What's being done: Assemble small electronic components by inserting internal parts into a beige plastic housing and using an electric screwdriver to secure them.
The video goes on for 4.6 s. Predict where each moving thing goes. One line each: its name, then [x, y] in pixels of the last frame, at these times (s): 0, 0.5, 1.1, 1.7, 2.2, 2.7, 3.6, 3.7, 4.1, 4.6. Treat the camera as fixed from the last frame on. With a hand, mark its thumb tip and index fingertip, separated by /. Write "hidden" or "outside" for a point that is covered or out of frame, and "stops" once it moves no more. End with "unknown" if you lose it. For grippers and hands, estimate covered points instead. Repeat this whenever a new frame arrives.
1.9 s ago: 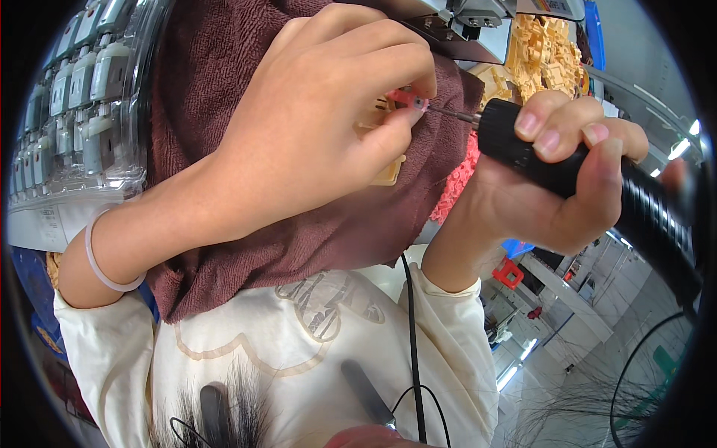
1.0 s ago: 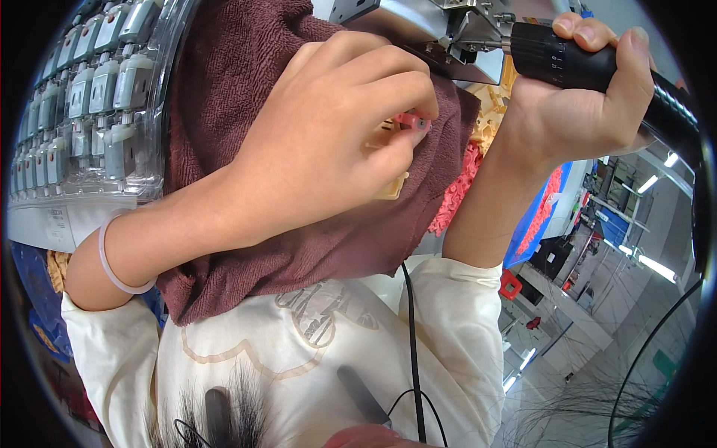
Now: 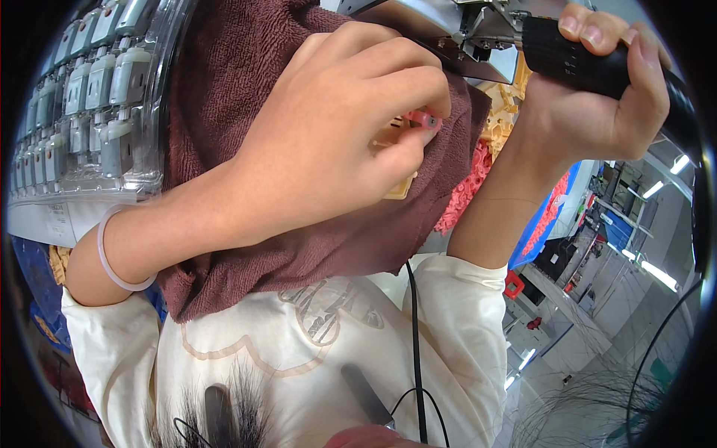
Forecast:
black electric screwdriver: [614, 72] [652, 200] [627, 179] [611, 181] [635, 252] [618, 276] [501, 127] stops
beige plastic housing with pink clip: [395, 148] [401, 143] [415, 144] [409, 138] [420, 155] [66, 347] hidden hidden hidden hidden
beige plastic housing: hidden hidden hidden hidden hidden hidden [551, 135] [547, 142] [420, 125] [405, 161]
small silver motor: hidden hidden hidden hidden hidden hidden hidden hidden [196, 139] [436, 126]
left hand: [401, 131]/[422, 109] [418, 130]/[430, 100] [432, 130]/[444, 95] [420, 124]/[435, 90] [415, 154]/[439, 114] unknown
right hand: [641, 68]/[628, 50] [695, 209]/[685, 174] [667, 179]/[644, 147] [636, 155]/[606, 125] [651, 241]/[685, 199] [618, 259]/[644, 228] [519, 132]/[542, 129] [541, 147]/[558, 142] [391, 191]/[409, 135] [450, 222]/[482, 193]

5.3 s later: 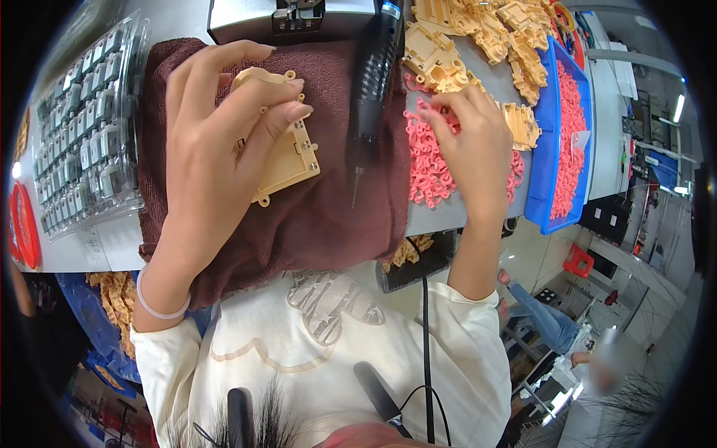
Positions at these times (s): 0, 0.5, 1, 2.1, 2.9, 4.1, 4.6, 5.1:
black electric screwdriver: [374, 78] [374, 78] [374, 78] [374, 78] [374, 78] [391, 81] [387, 74] [540, 35]
beige plastic housing: [276, 134] [278, 123] [279, 121] [287, 124] [290, 131] [291, 126] [287, 125] [273, 136]
small pink plastic clip: hidden hidden hidden [428, 108] [320, 77] [314, 88] [299, 83] [281, 93]
left hand: [285, 115]/[279, 84] [281, 174]/[318, 72] [294, 175]/[316, 69] [303, 169]/[317, 58] [302, 163]/[303, 37] [300, 168]/[317, 61] [309, 95]/[302, 70] [277, 102]/[277, 82]
right hand: [430, 115]/[438, 107] [425, 112]/[434, 101] [419, 84]/[421, 76] [419, 118]/[427, 106] [295, 98]/[297, 76] [372, 110]/[417, 57] [372, 111]/[416, 55] [550, 63]/outside

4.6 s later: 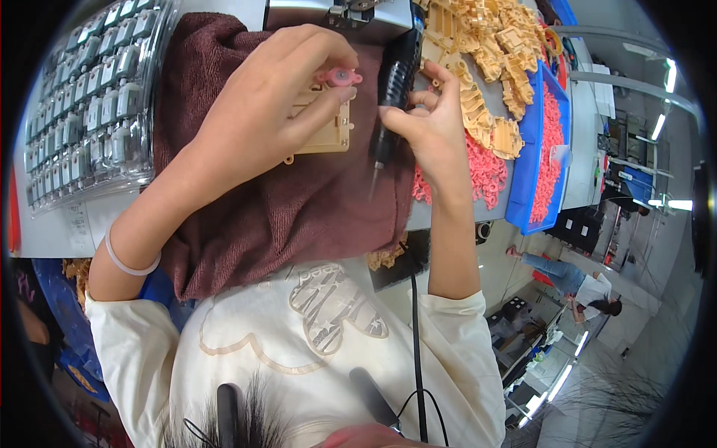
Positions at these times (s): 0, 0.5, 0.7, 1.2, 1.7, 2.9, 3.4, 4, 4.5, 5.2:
black electric screwdriver: [398, 83] [580, 81] [562, 56] outside outside [491, 22] [471, 29] [433, 34] [443, 32] outside
beige plastic housing: [322, 114] [305, 123] [319, 123] [334, 129] [348, 132] [342, 138] [345, 143] stops
small pink plastic clip: [341, 77] [318, 84] [335, 85] [349, 88] [362, 88] [353, 85] [359, 88] [355, 85] stops
left hand: [347, 90]/[346, 66] [312, 91]/[317, 73] [331, 88]/[336, 73] [338, 99]/[344, 76] [349, 100]/[357, 73] [340, 98]/[348, 74] [340, 101]/[351, 74] [337, 95]/[347, 72] stops
right hand: [386, 114]/[427, 69] [557, 97]/[529, 38] [532, 30]/[511, 33] unknown

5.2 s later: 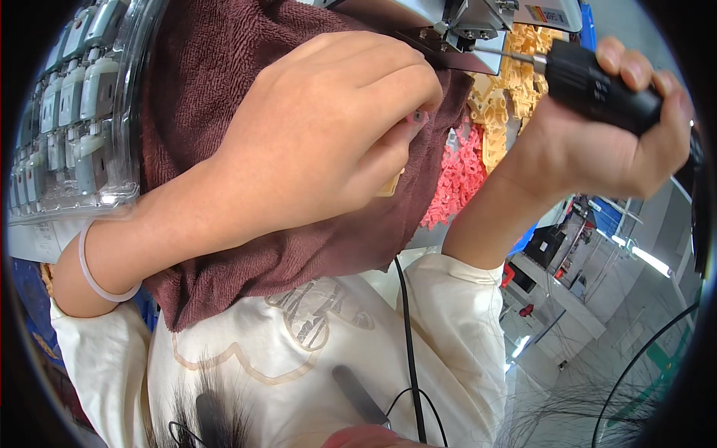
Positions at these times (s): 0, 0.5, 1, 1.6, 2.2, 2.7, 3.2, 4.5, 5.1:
black electric screwdriver: [639, 112] [620, 78] [627, 87] [648, 192] [610, 179] [587, 195] [619, 218] [565, 218] [545, 205]
beige plastic housing: [389, 183] [394, 186] [394, 196] [395, 190] hidden hidden [416, 191] hidden hidden
small pink plastic clip: [418, 115] [427, 118] [427, 118] [427, 118] [430, 127] [434, 137] hidden hidden hidden
left hand: [390, 118]/[416, 100] [390, 118]/[421, 100] [398, 126]/[422, 108] [402, 119]/[424, 98] [412, 130]/[431, 105] [414, 136]/[431, 111] [417, 134]/[446, 92] [140, 403]/[105, 367] [405, 389]/[436, 375]
right hand: [671, 112]/[660, 94] [643, 52]/[624, 41] [651, 59]/[626, 37] [691, 183]/[674, 146] [655, 181]/[633, 145] [630, 217]/[606, 162] [567, 137]/[565, 99] [530, 212]/[567, 178] [521, 204]/[555, 168]

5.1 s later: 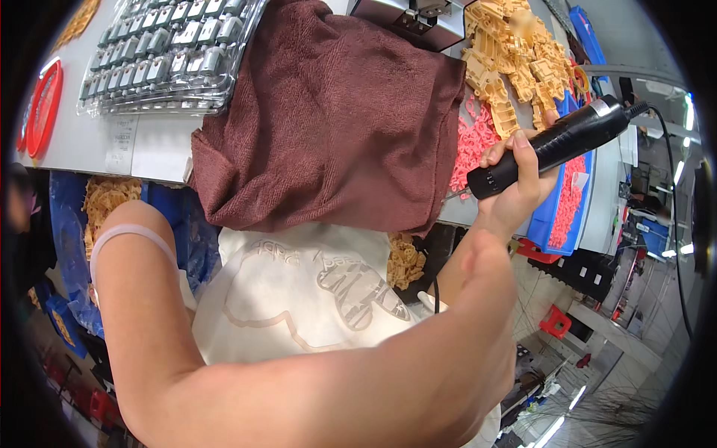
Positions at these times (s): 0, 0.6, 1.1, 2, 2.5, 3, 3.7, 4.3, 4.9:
black electric screwdriver: [551, 147] [549, 140] [508, 105] [456, 79] stops
beige plastic housing: hidden hidden hidden [538, 58] [392, 104] [383, 105] [373, 106] [378, 102] [389, 92]
small silver motor: hidden hidden hidden [107, 116] [229, 72] [404, 72] [388, 81] [398, 77] [407, 74]
small pink plastic clip: hidden hidden hidden hidden hidden hidden hidden [497, 125] [477, 108]
left hand: [417, 318]/[454, 290] [444, 264]/[474, 227] [152, 78]/[159, 48] [89, 124]/[97, 94] [212, 89]/[218, 34] [396, 85]/[408, 59] [382, 92]/[393, 71] [376, 149]/[414, 71] [384, 138]/[415, 57]
right hand: [520, 137]/[550, 113] [518, 130]/[545, 108] [484, 104]/[509, 88] [532, 53]/[543, 48] [399, 65]/[382, 54] [460, 125]/[466, 89] [480, 118]/[485, 110] [487, 113]/[490, 116] [483, 110]/[484, 102]

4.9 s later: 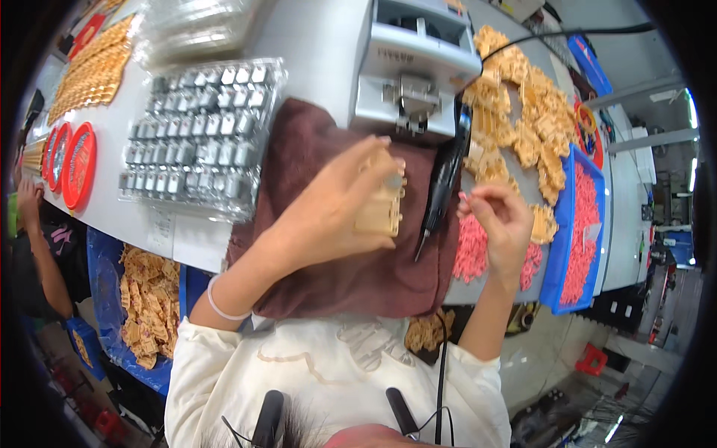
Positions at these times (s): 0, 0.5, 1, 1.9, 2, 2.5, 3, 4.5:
black electric screwdriver: [446, 170] [446, 170] [446, 170] [446, 182] [448, 178] [454, 179] [542, 157] [453, 63]
beige plastic housing: [379, 199] [378, 206] [375, 203] [397, 220] [394, 220] [392, 217] [406, 218] [388, 231]
small pink plastic clip: [464, 197] [388, 182] [386, 179] [394, 179] [394, 179] [399, 179] hidden [402, 186]
left hand: [380, 239]/[397, 165] [379, 239]/[389, 149] [377, 233]/[385, 151] [413, 199]/[408, 171] [409, 193]/[404, 173] [409, 189]/[401, 175] [420, 188]/[413, 172] [398, 193]/[399, 177]
right hand: [470, 198]/[470, 190] [386, 187]/[395, 175] [381, 192]/[394, 179] [440, 191]/[462, 168] [439, 191]/[464, 166] [445, 195]/[473, 162] [540, 207]/[538, 153] [445, 21]/[449, 8]

